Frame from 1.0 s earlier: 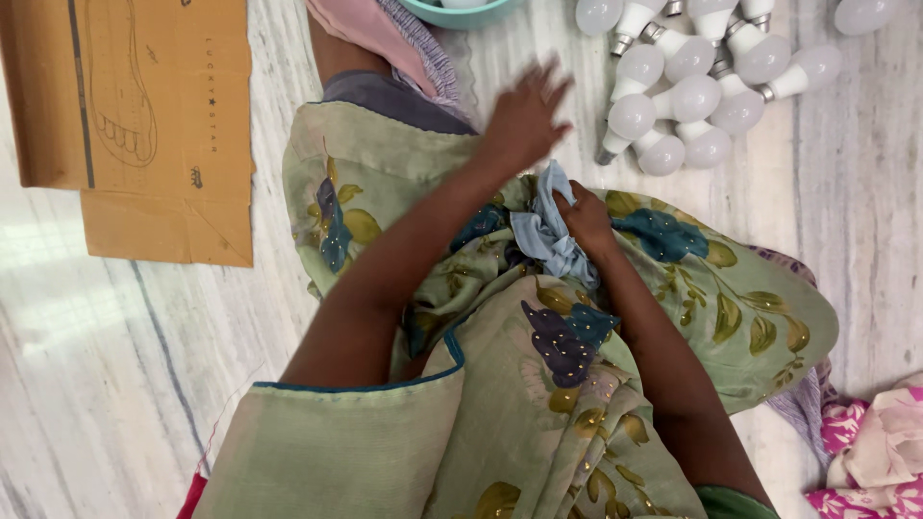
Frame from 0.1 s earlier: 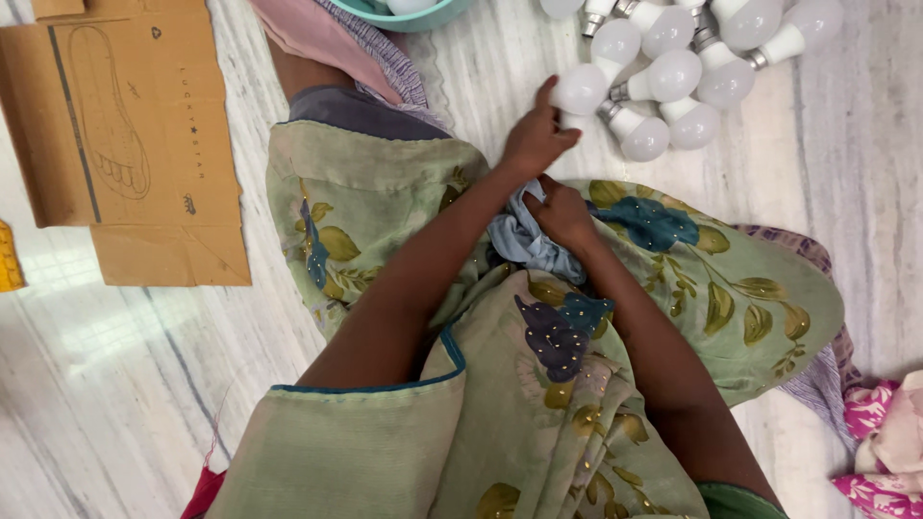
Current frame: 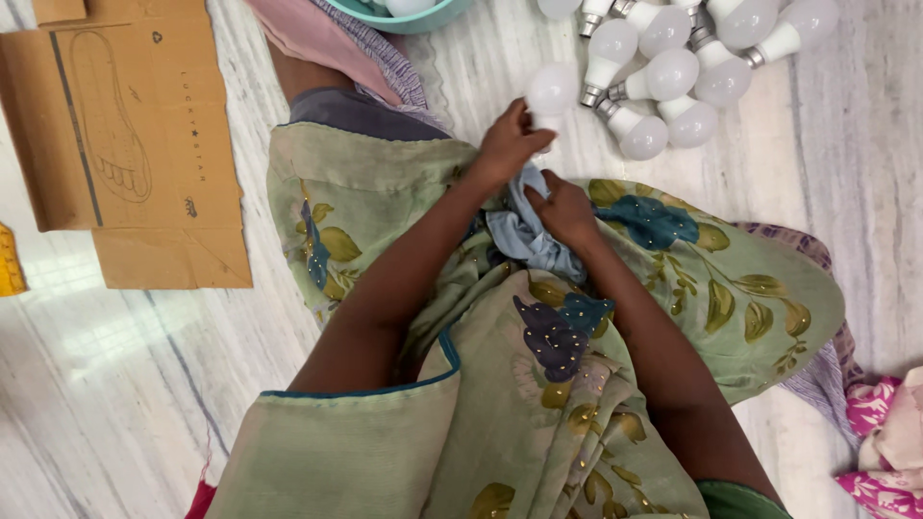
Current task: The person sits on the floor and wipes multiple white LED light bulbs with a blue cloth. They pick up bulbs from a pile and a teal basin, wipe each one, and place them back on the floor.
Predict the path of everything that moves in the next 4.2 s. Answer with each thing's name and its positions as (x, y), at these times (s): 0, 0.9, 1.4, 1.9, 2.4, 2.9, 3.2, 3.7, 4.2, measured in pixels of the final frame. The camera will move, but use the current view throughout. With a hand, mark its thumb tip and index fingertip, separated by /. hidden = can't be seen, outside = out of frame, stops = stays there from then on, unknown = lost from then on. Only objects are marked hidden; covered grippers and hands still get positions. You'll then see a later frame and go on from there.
blue cloth: (525, 234) (537, 181) (551, 173) (540, 165) (535, 174) (537, 183) stops
white LED bulb: (549, 98) (535, 178) (528, 219) (528, 216) (527, 213) stops
left hand: (554, 136)/(542, 97) (533, 223)/(533, 201) (531, 245)/(521, 210) (532, 223)/(527, 200) stops
right hand: (528, 191)/(541, 174) (505, 228)/(509, 201) (524, 200)/(523, 189) (520, 199)/(516, 186) (531, 197)/(527, 182) (536, 189)/(544, 162) (535, 189)/(550, 156) (542, 183)/(558, 150) (536, 189)/(539, 174)

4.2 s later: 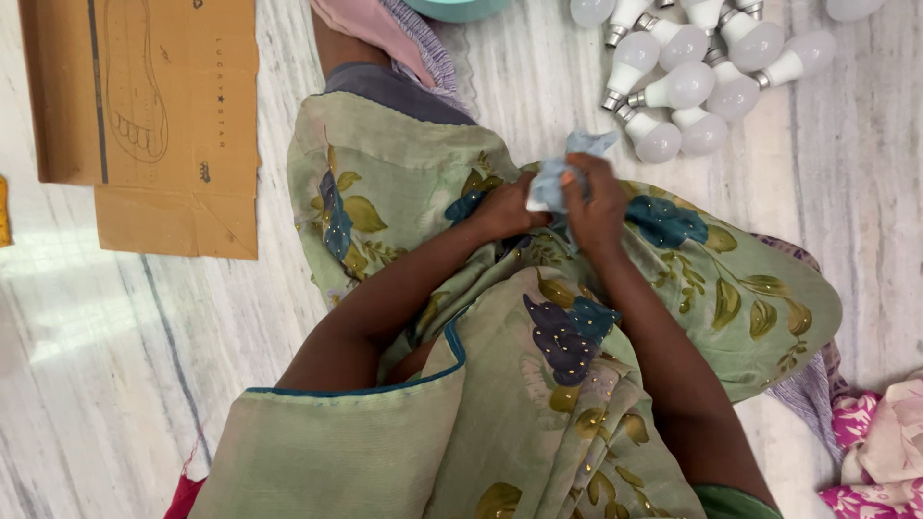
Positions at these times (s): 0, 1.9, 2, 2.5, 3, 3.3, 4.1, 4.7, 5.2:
blue cloth: (560, 176) (527, 211) (525, 220) (530, 221) (542, 231) (548, 239) (552, 178) (538, 218) (537, 223)
white LED bulb: (541, 200) outside outside outside outside outside hidden hidden hidden
white LED bulb: (652, 137) (652, 137) (652, 137) (584, 167) (518, 197) (533, 195) (521, 158) (510, 122) outside
right hand: (560, 178)/(564, 164) (534, 172)/(527, 178) (531, 176)/(525, 181) (530, 181)/(529, 170) (535, 176)/(534, 167) (553, 178)/(546, 169) (516, 206)/(527, 173) (545, 183)/(547, 185) (536, 189)/(542, 186)

